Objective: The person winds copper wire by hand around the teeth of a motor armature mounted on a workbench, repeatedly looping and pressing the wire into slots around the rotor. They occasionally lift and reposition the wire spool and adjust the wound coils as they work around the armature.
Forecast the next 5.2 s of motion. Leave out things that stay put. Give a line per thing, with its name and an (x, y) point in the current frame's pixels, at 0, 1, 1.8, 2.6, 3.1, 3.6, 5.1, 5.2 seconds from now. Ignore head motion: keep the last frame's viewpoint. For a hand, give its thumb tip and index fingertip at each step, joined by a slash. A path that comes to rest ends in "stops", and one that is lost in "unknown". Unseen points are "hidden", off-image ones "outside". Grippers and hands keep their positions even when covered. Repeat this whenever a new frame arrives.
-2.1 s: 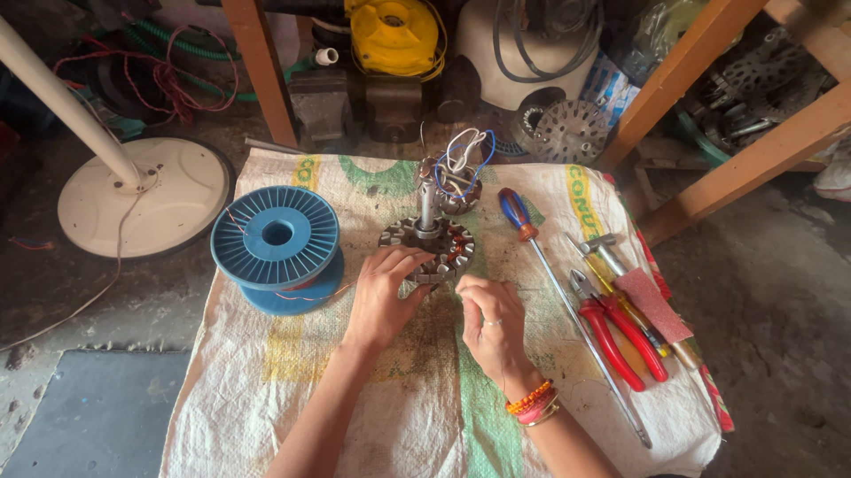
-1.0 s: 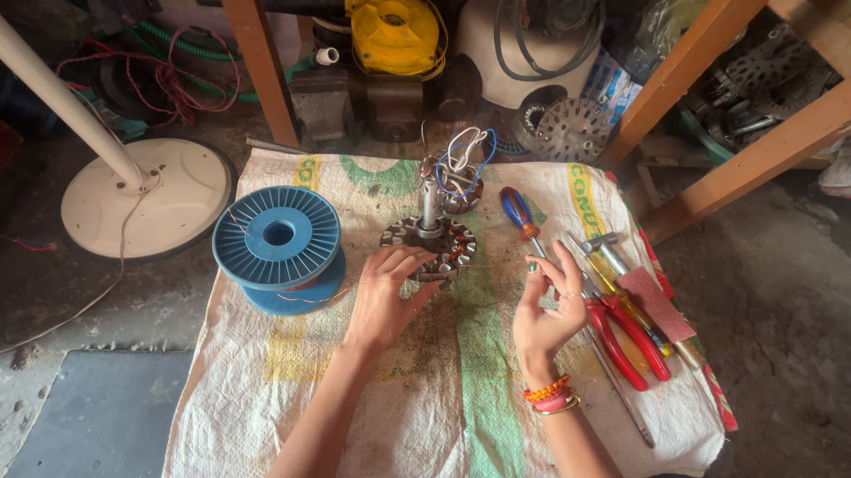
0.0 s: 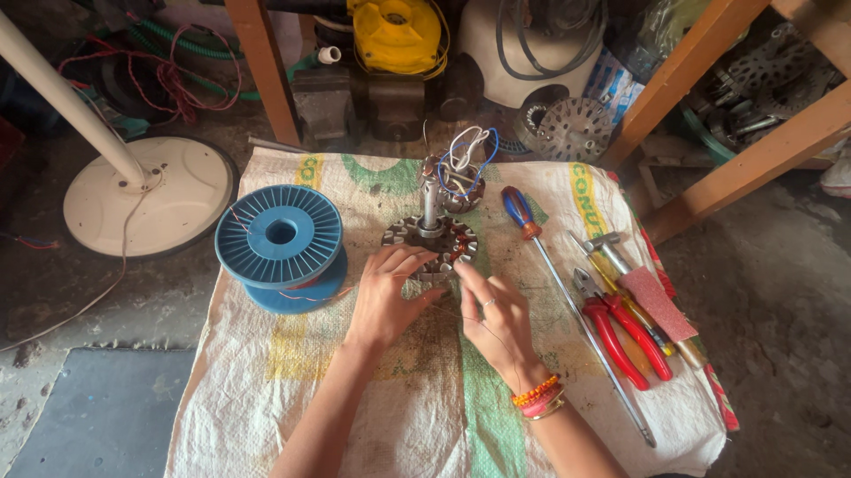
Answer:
blue spool of copper wire: (281, 246) (281, 246) (281, 246) (281, 246) (281, 246) (286, 243) (277, 283) (257, 278)
thin copper wire strand: (456, 270) (447, 286) (459, 289) (493, 279) (491, 277) (396, 325) (367, 320) (361, 336)
left hand: (440, 294)/(433, 252) (437, 290)/(436, 255) (431, 287)/(441, 256) (394, 284)/(412, 256) (352, 366)/(367, 325) (328, 283)/(299, 249) (255, 291)/(287, 264) (254, 284)/(284, 252)
right hand: (463, 289)/(458, 266) (459, 293)/(454, 283) (466, 292)/(471, 289) (499, 282)/(513, 249) (495, 270)/(503, 240) (402, 319)/(397, 260) (386, 322)/(394, 308) (374, 336)/(379, 327)

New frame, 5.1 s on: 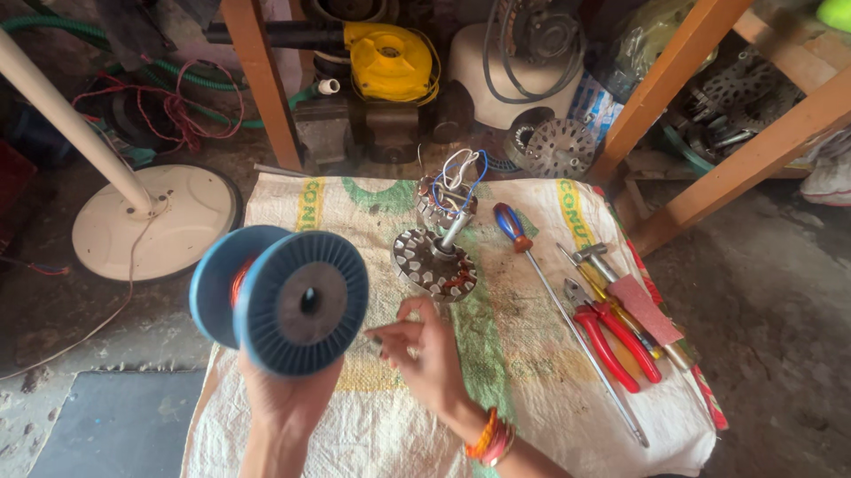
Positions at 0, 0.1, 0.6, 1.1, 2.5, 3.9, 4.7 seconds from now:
blue spool of copper wire: (282, 300) (263, 296) (320, 337) (271, 292) (313, 289) stops
thin copper wire strand: (368, 335) (363, 350) (406, 306) (350, 381) (444, 304) (446, 313) (470, 309)
left hand: (261, 309)/(291, 283) (260, 301)/(287, 271) (298, 349)/(330, 328) (311, 299)/(279, 279) (346, 323)/(321, 286) (408, 289)/(417, 280) (415, 291)/(426, 285)
right hand: (387, 336)/(394, 322) (376, 351)/(380, 341) (415, 301)/(431, 301) (363, 393)/(364, 383) (449, 312)/(448, 303) (451, 315)/(468, 285) (473, 309)/(496, 288)

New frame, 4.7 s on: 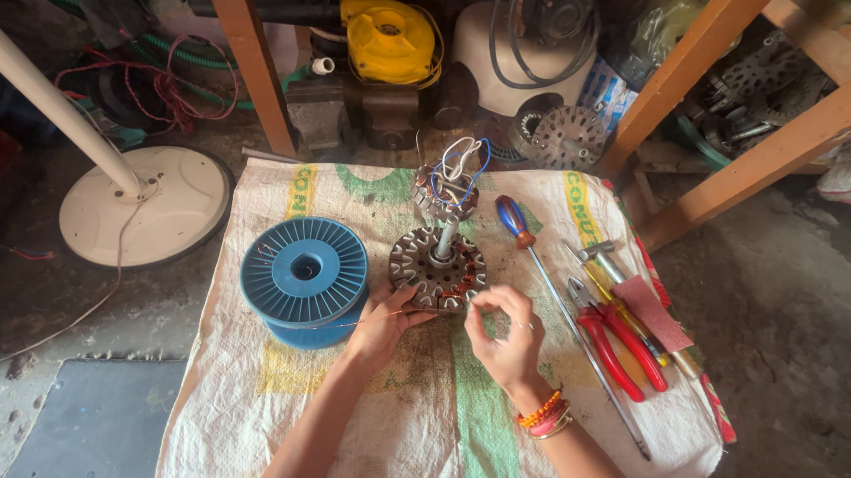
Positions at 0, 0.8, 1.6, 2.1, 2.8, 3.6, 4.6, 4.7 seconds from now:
thin copper wire strand: (468, 305) (440, 321) (443, 323) (438, 349) (443, 320) (478, 290) (449, 315) (447, 318)
right hand: (471, 305)/(496, 285) (444, 324)/(444, 293) (458, 303)/(492, 260) (450, 320)/(456, 282) (456, 332)/(463, 275) (492, 294)/(540, 258) (453, 322)/(464, 293) (450, 323)/(462, 297)

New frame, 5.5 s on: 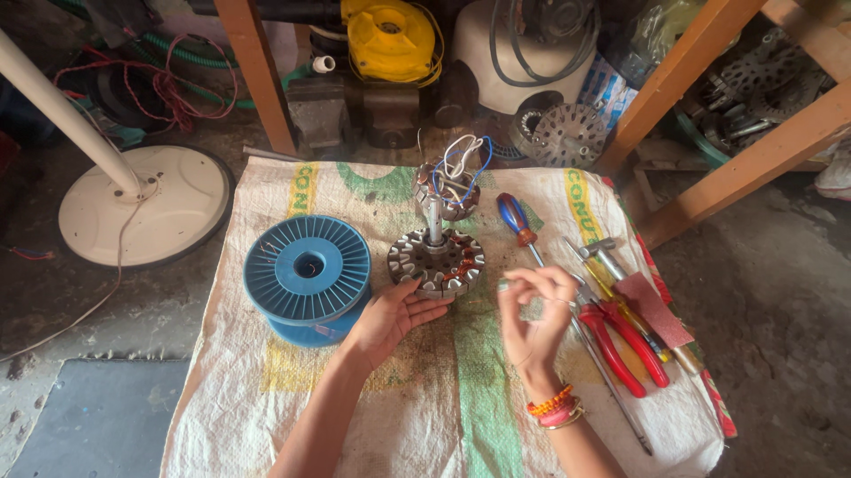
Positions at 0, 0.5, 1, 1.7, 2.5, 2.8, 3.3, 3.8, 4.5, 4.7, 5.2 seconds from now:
thin copper wire strand: (501, 280) (465, 293) (468, 294) (472, 286) (442, 282) (446, 280) (450, 281) (477, 306) (472, 315) (472, 279) (470, 272)
left hand: (413, 276)/(437, 282) (410, 272)/(435, 277) (410, 281)/(434, 283) (416, 291)/(446, 297) (411, 278)/(436, 281) (413, 277)/(440, 280) (416, 281)/(444, 282) (414, 286)/(445, 287) (419, 282)/(448, 283) stops
right hand: (502, 284)/(533, 267) (465, 300)/(480, 265) (468, 300)/(486, 269) (472, 290)/(483, 282) (442, 283)/(453, 243) (449, 281)/(456, 242) (454, 284)/(461, 263) (484, 314)/(489, 297) (477, 319)/(472, 251) (476, 284)/(476, 255) (476, 277)/(474, 269)

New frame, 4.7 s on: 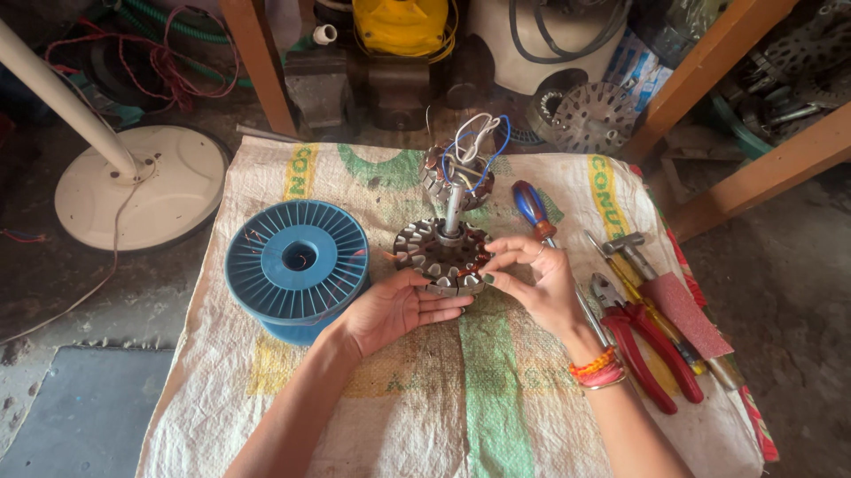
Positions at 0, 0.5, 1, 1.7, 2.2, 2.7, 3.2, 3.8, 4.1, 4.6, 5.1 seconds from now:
thin copper wire strand: (483, 274) (481, 266) (503, 322) (470, 304) (482, 280) (500, 261) (480, 323) (459, 327) (475, 317) (475, 311) (446, 297)
left hand: (426, 273)/(458, 272) (425, 275)/(458, 275) (426, 275)/(455, 276) (424, 278)/(458, 283) (420, 278)/(449, 284) (422, 278)/(445, 287) (424, 285)/(444, 288) (428, 277)/(437, 284) (437, 279)/(407, 267) (443, 321)/(452, 260) (433, 303)/(443, 264)
right hand: (486, 279)/(488, 247) (486, 271)/(484, 263) (510, 318)/(512, 313) (477, 316)/(473, 301) (492, 281)/(487, 278) (510, 265)/(508, 258) (492, 320)/(496, 314) (467, 333)/(465, 324) (485, 323)/(477, 294) (482, 310)/(469, 279) (454, 302)/(450, 297)

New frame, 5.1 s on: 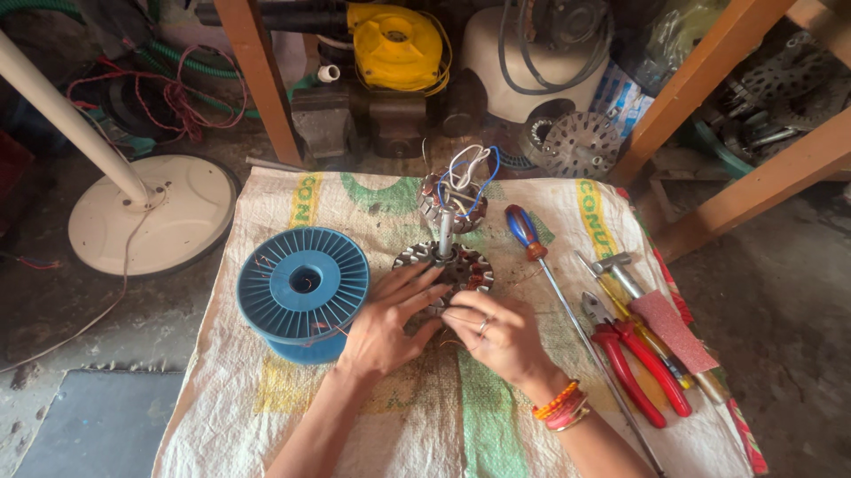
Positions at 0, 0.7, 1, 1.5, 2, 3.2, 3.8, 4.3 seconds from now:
thin copper wire strand: (444, 316) (441, 343) (482, 315) (487, 293) (449, 309) (465, 291) (447, 328) (460, 327)
left hand: (433, 322)/(441, 285) (428, 320)/(443, 286) (426, 318)/(445, 287) (427, 320)/(445, 285) (434, 318)/(445, 284) (433, 318)/(443, 284) (409, 310)/(438, 275) (440, 323)/(447, 280)
right hand: (453, 321)/(448, 316) (447, 343)/(448, 344) (490, 310)/(489, 311) (497, 297)/(501, 271) (459, 309)/(452, 306) (473, 301)/(471, 282) (454, 333)/(454, 330) (463, 332)/(468, 322)

